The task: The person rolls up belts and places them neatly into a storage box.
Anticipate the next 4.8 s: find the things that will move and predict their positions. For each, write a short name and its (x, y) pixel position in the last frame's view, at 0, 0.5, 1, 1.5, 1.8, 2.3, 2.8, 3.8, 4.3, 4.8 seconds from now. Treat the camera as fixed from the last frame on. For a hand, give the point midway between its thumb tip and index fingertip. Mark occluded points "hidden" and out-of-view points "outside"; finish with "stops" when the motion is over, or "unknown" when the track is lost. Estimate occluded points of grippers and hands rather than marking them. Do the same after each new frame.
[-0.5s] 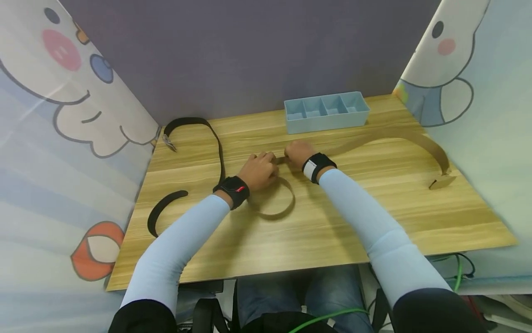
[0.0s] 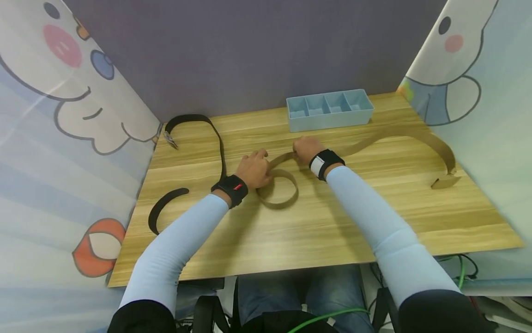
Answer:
tan canvas belt: (283, 158) (287, 160) (291, 161) (287, 162) (286, 161) (281, 161) (282, 161) (295, 172) (289, 175) (287, 173)
left hand: (267, 176) (258, 174) (262, 166) (260, 164) (261, 162) (296, 181) (308, 187) (295, 182) (277, 190) (262, 180)
right hand: (296, 155) (303, 158) (305, 162) (297, 171) (296, 170) (291, 167) (288, 161) (300, 162) (304, 171) (310, 169)

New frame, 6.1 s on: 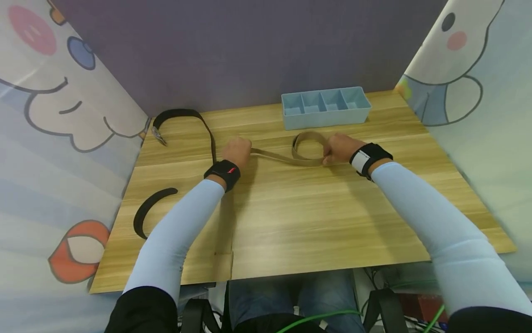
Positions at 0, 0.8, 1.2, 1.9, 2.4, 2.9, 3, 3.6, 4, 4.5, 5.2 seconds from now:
tan canvas belt: (287, 160) (288, 166) (289, 170) (293, 174) (293, 176) (294, 154) (295, 156) (297, 159) (301, 162) stops
left hand: (241, 151) (259, 156) (257, 155) (285, 156) (287, 152) (288, 155) (289, 156) (290, 161) (287, 162) (280, 163) (276, 159)
right hand: (327, 161) (327, 166) (327, 170) (325, 173) (320, 172) (318, 155) (316, 150) (305, 148) (318, 152) (332, 161) (337, 159)

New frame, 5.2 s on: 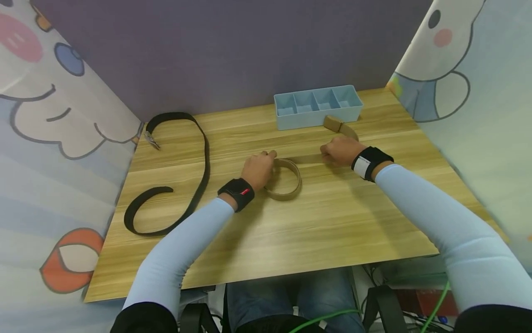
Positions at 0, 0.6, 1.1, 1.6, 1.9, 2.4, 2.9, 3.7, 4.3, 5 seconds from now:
tan canvas belt: (296, 163) (284, 165) (283, 163) (283, 161) (284, 159) (284, 157) (284, 157) (284, 181) (286, 181) (292, 175)
left hand: (269, 159) (258, 164) (255, 165) (258, 162) (260, 160) (261, 160) (262, 160) (266, 160) (266, 159) (279, 171)
right hand: (330, 158) (339, 160) (348, 160) (317, 156) (309, 163) (297, 170) (298, 169) (292, 158) (301, 167) (297, 180)

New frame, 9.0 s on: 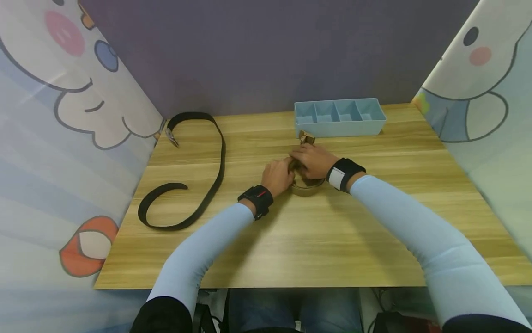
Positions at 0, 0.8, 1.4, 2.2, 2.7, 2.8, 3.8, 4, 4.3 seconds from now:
tan canvas belt: (305, 178) (306, 180) (307, 181) (298, 181) (295, 178) (296, 176) (297, 174) (300, 166) hidden
left hand: (293, 164) (292, 163) (292, 164) (281, 164) (278, 163) (280, 162) (283, 162) (284, 153) unknown
right hand: (295, 161) (308, 166) (316, 173) (320, 171) (323, 171) (318, 170) (314, 169) (314, 155) unknown

